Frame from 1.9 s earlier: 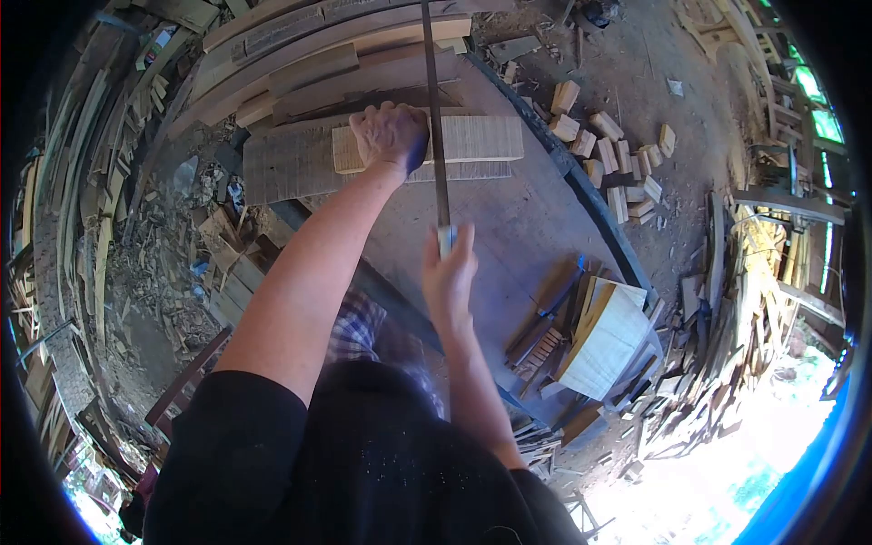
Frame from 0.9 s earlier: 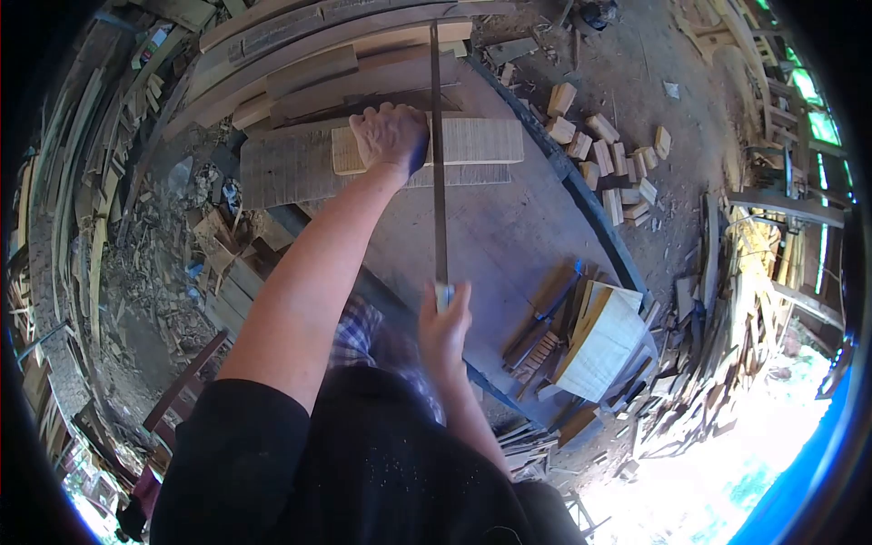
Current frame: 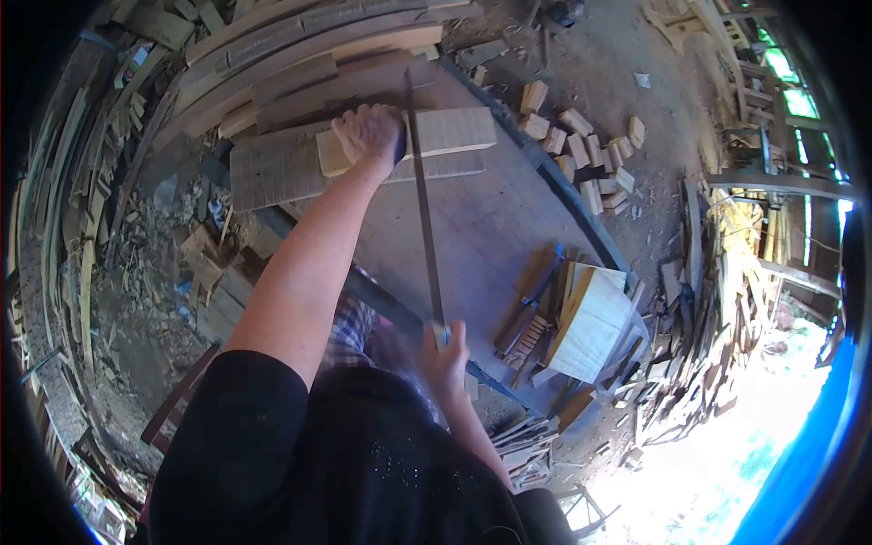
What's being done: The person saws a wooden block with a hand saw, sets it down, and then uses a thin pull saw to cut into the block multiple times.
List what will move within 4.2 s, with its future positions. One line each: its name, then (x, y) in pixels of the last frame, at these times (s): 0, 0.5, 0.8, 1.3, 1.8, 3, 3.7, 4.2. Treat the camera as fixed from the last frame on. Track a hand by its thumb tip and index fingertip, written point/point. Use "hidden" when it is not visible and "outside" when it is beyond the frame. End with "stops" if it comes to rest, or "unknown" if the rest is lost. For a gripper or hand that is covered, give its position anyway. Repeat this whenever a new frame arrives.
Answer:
long hand saw with light blue handle: (425, 218) (537, 292) (518, 302) (527, 316) (539, 344) (505, 241) (419, 165) (414, 185)
pale rectangular wooden block: (406, 138) (414, 165) (408, 176) (408, 176) (408, 176) (400, 156) (405, 150) (409, 146)
left hand: (387, 110)/(382, 124) (414, 132)/(400, 122) (613, 498)/(626, 480) unknown
right hand: (428, 328)/(442, 329) (488, 392)/(491, 397) (481, 392)/(485, 396) (480, 400)/(485, 400) (495, 408)/(497, 414) (483, 351)/(490, 358) (436, 276)/(451, 267) (439, 288)/(454, 277)

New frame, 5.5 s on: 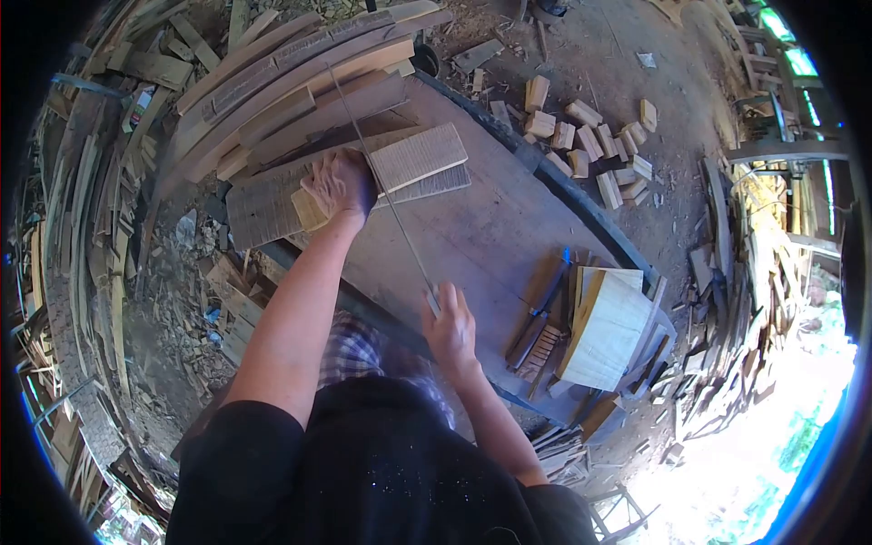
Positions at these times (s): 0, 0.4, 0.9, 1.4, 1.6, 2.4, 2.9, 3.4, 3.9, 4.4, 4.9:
long hand saw with light blue handle: (387, 195) (380, 187) (383, 194) (385, 195) (377, 169) (376, 169) (386, 196) (386, 189) (375, 162) (372, 162) (384, 183)
right hand: (425, 301)/(438, 288) (412, 292)/(428, 281) (416, 299)/(431, 286) (415, 297)/(428, 285) (411, 280)/(424, 269) (409, 281)/(425, 274) (419, 301)/(434, 294) (416, 292)/(431, 282) (403, 253)/(417, 245) (404, 256)/(415, 251) (411, 293)/(427, 285)

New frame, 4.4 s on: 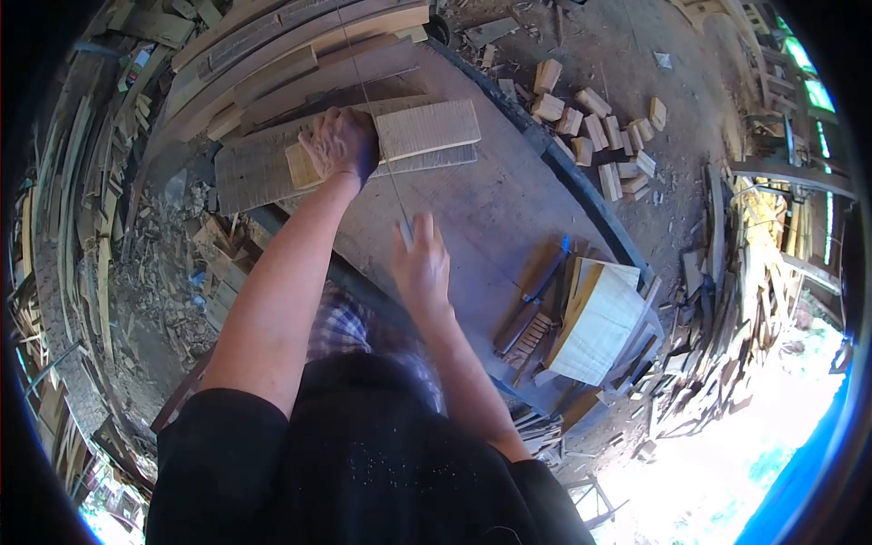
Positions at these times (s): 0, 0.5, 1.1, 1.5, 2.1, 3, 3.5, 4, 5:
long hand saw with light blue handle: (375, 128) (385, 151) (377, 119) (378, 125) (439, 265) (469, 212) (398, 190) (390, 158) (402, 200)
pale rectangular wooden block: (383, 139) (383, 136) (383, 135) (383, 135) (383, 134) (391, 153) stops
left hand: (355, 115)/(353, 123) (357, 113)/(355, 122) (356, 112)/(356, 121) (358, 110)/(358, 119) (352, 106)/(348, 117) (380, 177)/(370, 130) (374, 148)/(373, 134) (369, 150)/(371, 133) (373, 153)/(374, 126)
right hand: (400, 231)/(413, 226) (404, 271)/(423, 263) (398, 233)/(416, 225) (403, 246)/(421, 231) (461, 392)/(474, 385) (462, 347)/(474, 348) (416, 309)/(433, 311) (402, 283)/(419, 280) (414, 312)/(431, 306)

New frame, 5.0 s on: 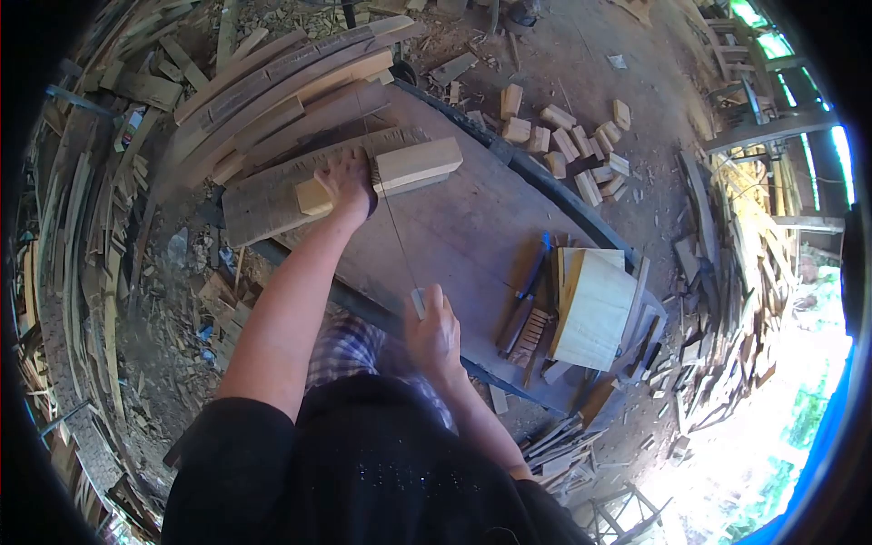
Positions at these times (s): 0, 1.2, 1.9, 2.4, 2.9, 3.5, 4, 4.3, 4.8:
long hand saw with light blue handle: (387, 204) (382, 163) (370, 147) (388, 195) (395, 213) (374, 154) (396, 205) (381, 161) (392, 193)
pale rectangular wooden block: (379, 174) (385, 175) (372, 154) stops
left hand: (359, 177)/(358, 155) (363, 184)/(364, 156) (356, 158)/(352, 140) (358, 162)/(355, 140) (352, 165)/(350, 143) (357, 166)/(353, 140) stops
right hand: (409, 300)/(423, 294) (400, 269)/(414, 257) (397, 249)/(410, 238) (416, 298)/(431, 280) (419, 309)/(430, 300) (397, 237)/(411, 230) (418, 305)/(432, 300) (405, 254)/(417, 240) (422, 298)/(434, 282)

